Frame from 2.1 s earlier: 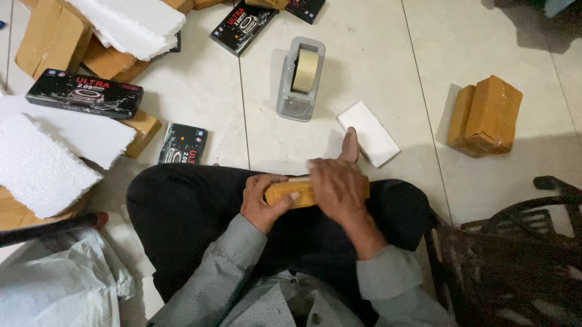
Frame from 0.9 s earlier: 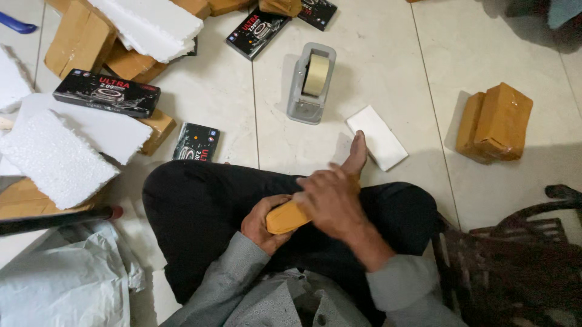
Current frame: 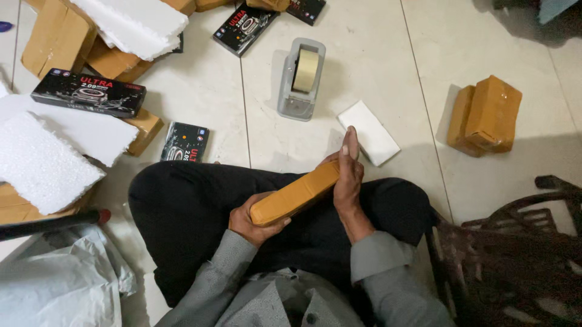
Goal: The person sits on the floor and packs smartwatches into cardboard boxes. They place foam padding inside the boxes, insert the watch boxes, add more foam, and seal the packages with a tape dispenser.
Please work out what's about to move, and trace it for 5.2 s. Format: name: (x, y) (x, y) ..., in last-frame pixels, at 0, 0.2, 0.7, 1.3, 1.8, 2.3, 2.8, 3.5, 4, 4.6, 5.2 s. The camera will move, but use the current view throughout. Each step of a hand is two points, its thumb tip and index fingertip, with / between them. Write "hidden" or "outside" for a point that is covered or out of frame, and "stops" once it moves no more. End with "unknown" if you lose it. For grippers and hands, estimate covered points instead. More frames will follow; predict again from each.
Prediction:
brown taped cardboard package: (296, 193) (296, 193) (334, 167) (312, 172) (495, 95) (515, 106) (529, 110) (526, 105) stops
small smooth white foam block: (369, 133) (369, 133) (369, 133) (369, 133) (369, 133) (369, 133) (369, 133) (369, 133) (369, 133) (393, 158) (386, 150)
left hand: (286, 222)/(274, 196) (288, 220)/(277, 196) (320, 229)/(316, 183) (284, 162)/(282, 152) (314, 189)/(293, 172) (315, 183)/(296, 175) (314, 184)/(294, 175) (314, 182)/(295, 178) (309, 181)/(290, 174) (311, 182)/(292, 175) (312, 181)/(293, 178)
right hand: (342, 149)/(350, 131) (345, 144)/(353, 128) (329, 196)/(329, 182) (324, 216)/(318, 205) (490, 128)/(473, 128) (520, 126)/(510, 138) (533, 135)/(505, 144) (317, 161)/(315, 158) (366, 135)/(364, 129) (377, 170)/(414, 135) (387, 177)/(406, 129)

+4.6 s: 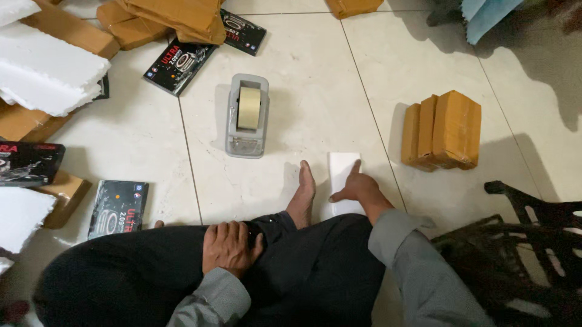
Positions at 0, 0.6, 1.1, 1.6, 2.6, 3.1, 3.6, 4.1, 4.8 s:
small smooth white foam block: (346, 183) (337, 178) (350, 184) (342, 192) (344, 196) stops
black ULTRA smartwatch box: (23, 164) (23, 164) (23, 164) (23, 164) outside outside outside (100, 189) (119, 122)
left hand: (260, 233)/(239, 228) (261, 232)/(241, 231) (262, 231)/(241, 231) (259, 235)/(239, 230) (22, 166)/(40, 179) (45, 148)/(19, 144) (25, 197)/(21, 165) (136, 211)/(93, 168) (140, 152)/(114, 142)
right hand: (331, 201)/(362, 160) (341, 208)/(353, 156) (359, 172)/(362, 171) (329, 184)/(340, 168) (254, 177)/(264, 168) (253, 180)/(263, 172) (254, 184)/(264, 176) (255, 190)/(264, 181) (251, 186)/(256, 179)

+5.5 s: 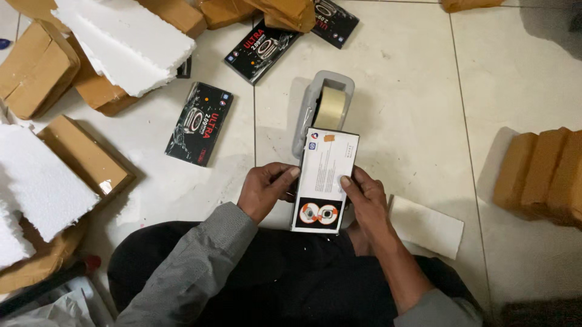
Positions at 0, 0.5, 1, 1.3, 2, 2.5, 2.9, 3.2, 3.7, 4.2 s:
black ULTRA smartwatch box: (325, 182) (317, 179) (317, 189) (319, 193) (286, 170) (259, 162) (244, 166) stops
white tray with smartwatch and orange strap: hidden hidden hidden hidden (324, 184) (356, 153) (331, 166) (329, 174) (317, 195) (313, 160)
left hand: (296, 172)/(298, 173) (297, 173)/(301, 175) (316, 199)/(307, 189) (318, 202)/(307, 189) (286, 165)/(295, 152) (281, 183)/(254, 141) (299, 172)/(299, 167) (291, 167)/(301, 176) (284, 166)/(287, 178) (268, 145)/(277, 134)
right hand: (340, 177)/(335, 164) (344, 173)/(336, 164) (320, 187)/(326, 168) (322, 193)/(328, 166) (347, 179)/(335, 170) (374, 166)/(374, 150) (348, 177)/(359, 156) (343, 172)/(380, 138) (341, 169)/(352, 156) (361, 154)/(360, 144)

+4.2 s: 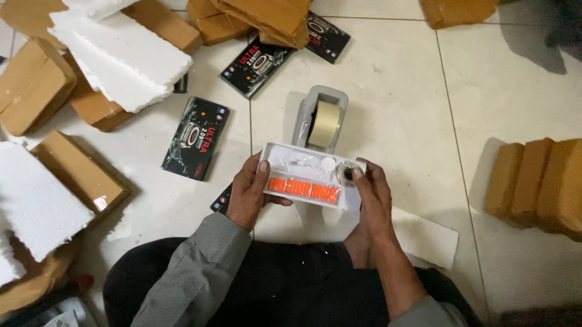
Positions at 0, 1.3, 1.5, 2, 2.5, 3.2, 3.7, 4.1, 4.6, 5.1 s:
white tray with smartwatch and orange strap: (311, 176) (308, 166) (309, 167) (341, 236) (329, 178) (332, 160) (322, 155) (323, 155) (324, 156) (329, 158)
left hand: (267, 162)/(275, 151) (285, 177)/(280, 164) (286, 178)/(280, 163) (284, 177)/(311, 178) (278, 169)/(287, 163) (271, 166)/(289, 163) (265, 160)/(282, 157) (265, 161)/(280, 156) (268, 162)/(284, 157) (271, 166)/(286, 166)
right hand: (357, 169)/(356, 159) (332, 188)/(339, 174) (332, 190)/(339, 176) (367, 172)/(347, 175) (405, 167)/(360, 161) (372, 167)/(368, 156) (365, 170)/(358, 158) (364, 169)/(358, 158) (358, 171)/(354, 162) (343, 176)/(337, 168)

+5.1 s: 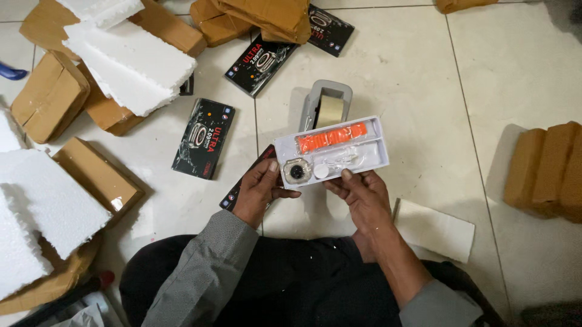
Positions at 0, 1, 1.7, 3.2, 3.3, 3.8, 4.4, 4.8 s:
black ULTRA smartwatch box: (252, 180) (275, 163) (289, 186) (282, 181) (286, 189) (287, 201) (266, 193) (216, 214)
white tray with smartwatch and orange strap: (331, 152) (368, 138) (331, 176) hidden hidden hidden hidden hidden
pair of white foam sheets: (132, 62) (132, 62) (132, 62) (132, 62) (132, 62) (132, 62) (128, 61) (225, 111)
left hand: (273, 163)/(289, 162) (284, 180)/(249, 138) (262, 154)/(273, 165) (283, 163)/(278, 165) (287, 167)/(281, 168) (223, 149)/(224, 153) (136, 95)/(144, 101) (229, 171)/(236, 175)
right hand: (346, 170)/(340, 162) (388, 155)/(386, 146) (341, 177)/(334, 167) (300, 211)/(300, 205) (305, 202)/(302, 195) (308, 207)/(312, 209) (296, 202)/(300, 191) (324, 173)/(300, 178)

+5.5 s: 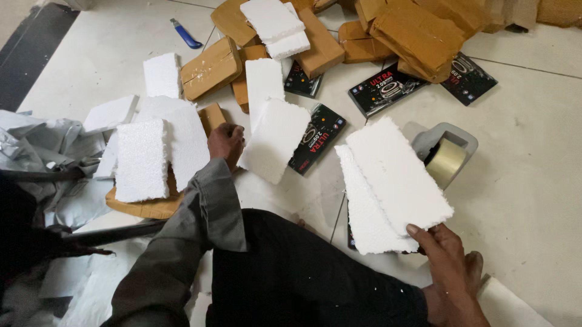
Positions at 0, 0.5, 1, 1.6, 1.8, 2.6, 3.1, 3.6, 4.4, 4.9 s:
pair of white foam sheets: (391, 186) (386, 194) (386, 196) (379, 192) (388, 187) (346, 169) stops
rough-edged white foam sheet: (275, 140) (275, 137) (313, 114) (341, 104) stops
narrow white foam sheet: (265, 87) (265, 87) (272, 76) (282, 84) stops
brown cardboard box with taped seam: (246, 80) (246, 80) (246, 80) (251, 71) (254, 71) (386, 238) (375, 245) (374, 248) (367, 268) (386, 292)
left hand: (240, 127)/(237, 128) (273, 152)/(257, 133) (299, 113)/(276, 101) (282, 95)/(244, 78) (273, 83)/(248, 74) (333, 247)/(354, 245) (364, 208)/(362, 204) (354, 198)/(361, 188) (368, 205)/(359, 204) (380, 248)/(372, 243)
right hand: (412, 230)/(410, 222) (408, 230)/(410, 226) (406, 229)/(406, 230) (399, 231)/(401, 226) (402, 227)/(406, 236) (414, 240)/(407, 217) (401, 243)/(393, 222) (394, 247)/(391, 223) (389, 247)/(387, 240) (406, 238)/(399, 241)

